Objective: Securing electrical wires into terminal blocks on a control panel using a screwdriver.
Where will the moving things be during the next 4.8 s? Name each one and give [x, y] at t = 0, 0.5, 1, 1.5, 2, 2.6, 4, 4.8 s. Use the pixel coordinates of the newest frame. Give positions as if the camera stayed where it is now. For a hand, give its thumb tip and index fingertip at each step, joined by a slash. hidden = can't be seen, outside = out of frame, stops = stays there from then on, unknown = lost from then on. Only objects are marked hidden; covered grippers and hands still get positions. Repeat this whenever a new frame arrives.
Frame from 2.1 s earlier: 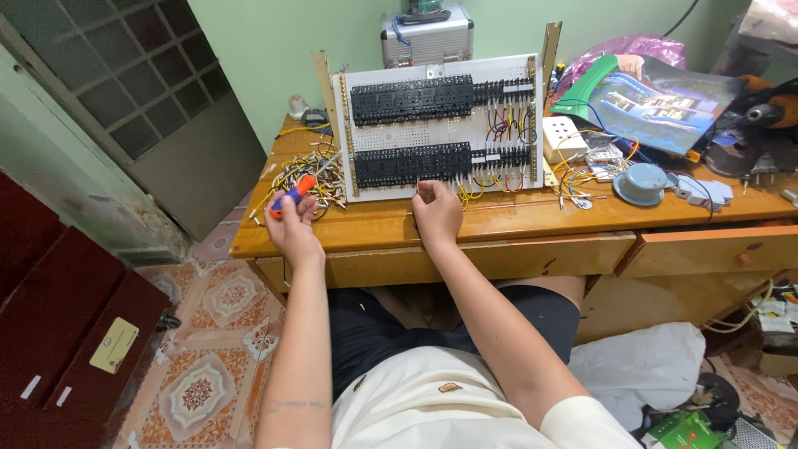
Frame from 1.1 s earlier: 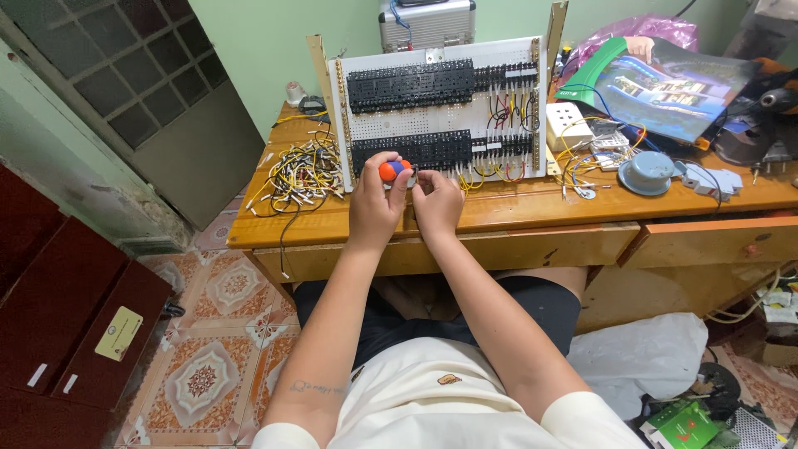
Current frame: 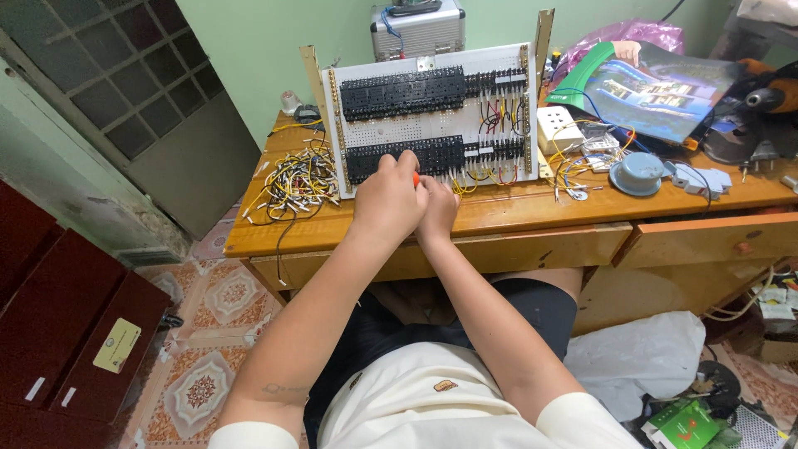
left hand: [416, 189]/[411, 172] [414, 179]/[398, 153] [412, 170]/[405, 148] [407, 163]/[401, 148] [409, 168]/[402, 153] [407, 166]/[403, 148] [418, 164]/[410, 133] [421, 177]/[443, 124]

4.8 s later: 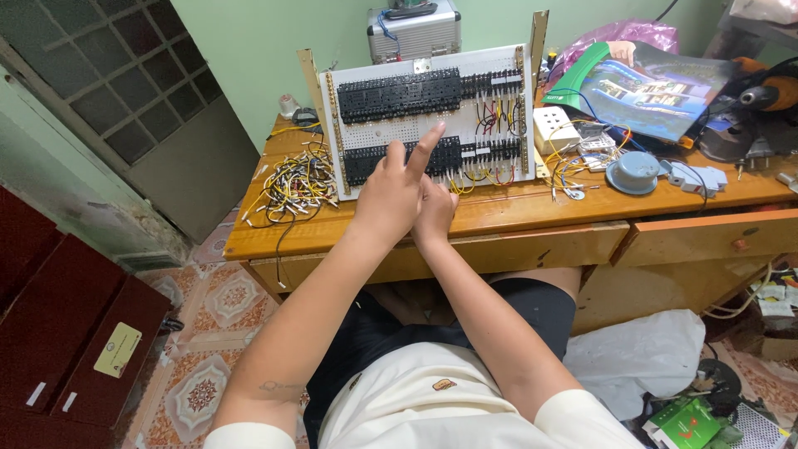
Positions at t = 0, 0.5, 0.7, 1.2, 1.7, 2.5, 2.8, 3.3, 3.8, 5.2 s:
orange and blue screwdriver: hidden hidden hidden [336, 156] [282, 180] [290, 168] [295, 164] [354, 190] [293, 178] [379, 204]
short dark red wire with white ends: hidden hidden hidden hidden hidden hidden [324, 159] [372, 210] [377, 209] hidden
left hand: [419, 179]/[439, 125] [411, 180]/[452, 145] [414, 182]/[447, 146] [322, 155]/[318, 153] [298, 184]/[295, 180] [304, 173]/[299, 168] [323, 161]/[316, 163] [376, 208]/[369, 193] [312, 182]/[310, 174] [385, 207]/[384, 201]
right hand: [409, 185]/[411, 194] [407, 193]/[411, 197] [409, 189]/[411, 194] [410, 196]/[410, 171] stops

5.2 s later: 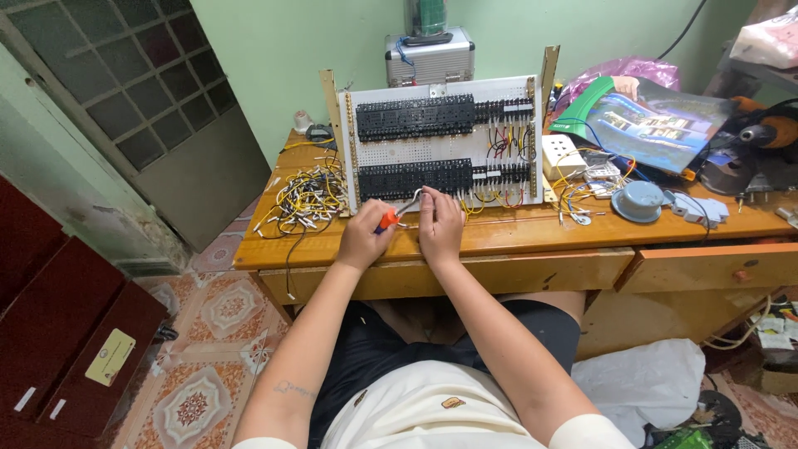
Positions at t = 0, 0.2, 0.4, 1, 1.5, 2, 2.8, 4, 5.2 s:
orange and blue screwdriver: [390, 218] [396, 222] [403, 224] [405, 224] [405, 224] [406, 224] [403, 226] [409, 249] [370, 210]
short yellow wire with white ends: [418, 196] [418, 197] [421, 202] [423, 208] [421, 216] [419, 217] [411, 215] [411, 227] [406, 226]
left hand: [396, 222]/[395, 216] [400, 228]/[401, 222] [403, 232]/[403, 219] [403, 232]/[403, 221] [402, 231]/[404, 221] [402, 230]/[405, 220] [405, 231]/[405, 217] [416, 249]/[410, 238] [391, 217]/[393, 206]
right hand: [424, 197]/[420, 190] [417, 201]/[422, 190] [419, 202]/[427, 189] [427, 202]/[432, 190] [434, 199]/[441, 189] [423, 201]/[428, 185] [407, 217]/[413, 209] [408, 215]/[403, 207] [412, 207]/[413, 197]

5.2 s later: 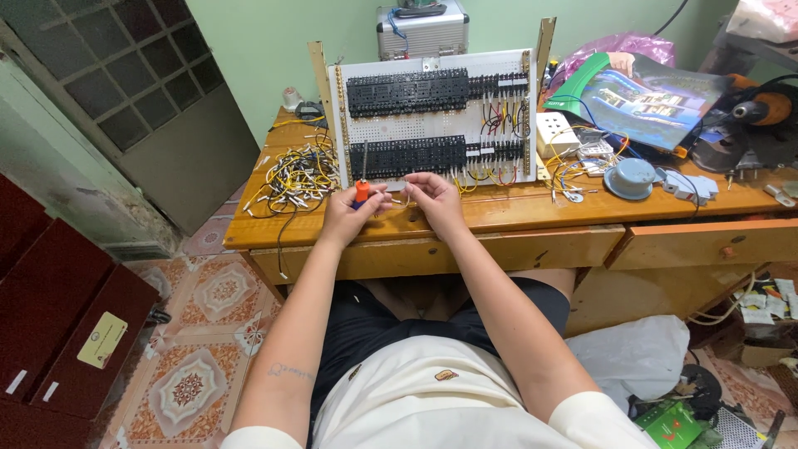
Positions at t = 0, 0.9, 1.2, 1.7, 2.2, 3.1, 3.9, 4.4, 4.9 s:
orange and blue screwdriver: [362, 188] [359, 187] [359, 191] [363, 192] [364, 177] [428, 147] [436, 155] hidden hidden
short yellow wire with white ends: [398, 205] [392, 220] [392, 221] [396, 224] [398, 215] [427, 207] [428, 207] [429, 206] [441, 195]
left hand: [383, 195]/[385, 185] [379, 191]/[376, 202] [379, 199]/[378, 211] [387, 203]/[388, 205] [374, 183]/[375, 170] [442, 153]/[431, 130] [450, 167]/[456, 156] [457, 167]/[457, 154] [459, 162]/[468, 132]
right hand: [405, 186]/[405, 175] [399, 194]/[400, 182] [400, 193]/[400, 180] [399, 196]/[398, 183] [414, 197]/[412, 186] [438, 184]/[438, 180] [444, 177]/[441, 175] stops

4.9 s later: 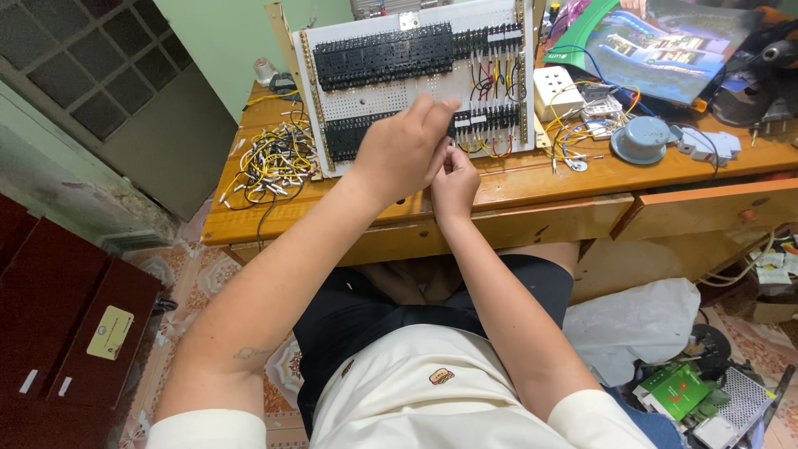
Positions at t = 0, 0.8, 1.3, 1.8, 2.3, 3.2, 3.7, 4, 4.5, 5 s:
short yellow wire with white ends: [431, 174] [451, 150] hidden hidden hidden hidden hidden hidden hidden [413, 179]
left hand: [446, 141]/[453, 105] [448, 134]/[437, 98] [436, 139]/[441, 91] [442, 133]/[439, 97] [439, 141]/[440, 69] [449, 149]/[462, 87] [457, 145]/[476, 67] [449, 144]/[495, 91] [447, 135]/[485, 82] [421, 146]/[468, 129]
right hand: [437, 153]/[431, 153] [434, 151]/[431, 158] [435, 156]/[431, 156] [435, 156]/[433, 163] [431, 149]/[432, 134] [448, 149]/[439, 150] stops

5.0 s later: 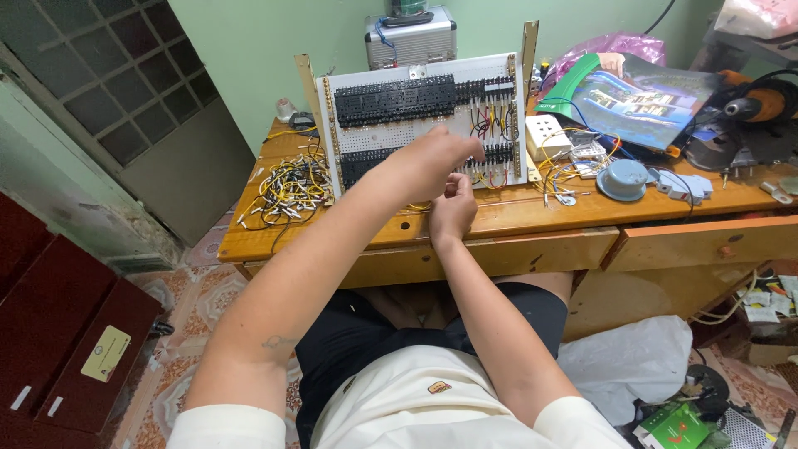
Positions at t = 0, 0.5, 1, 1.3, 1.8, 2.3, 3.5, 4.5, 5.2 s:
left hand: [430, 175]/[471, 161] [458, 163]/[487, 132] [456, 162]/[485, 131] [447, 170]/[478, 143] [431, 158]/[452, 142] [418, 172]/[437, 147] [423, 175]/[439, 152] [431, 180]/[445, 136] [430, 172]/[441, 136]
right hand: [437, 186]/[442, 181] [440, 186]/[441, 183] [439, 186]/[441, 184] [436, 189]/[445, 178] [432, 216]/[430, 199] [414, 218]/[415, 210] [429, 205]/[425, 198] [415, 217]/[424, 204] [414, 199]/[421, 203]

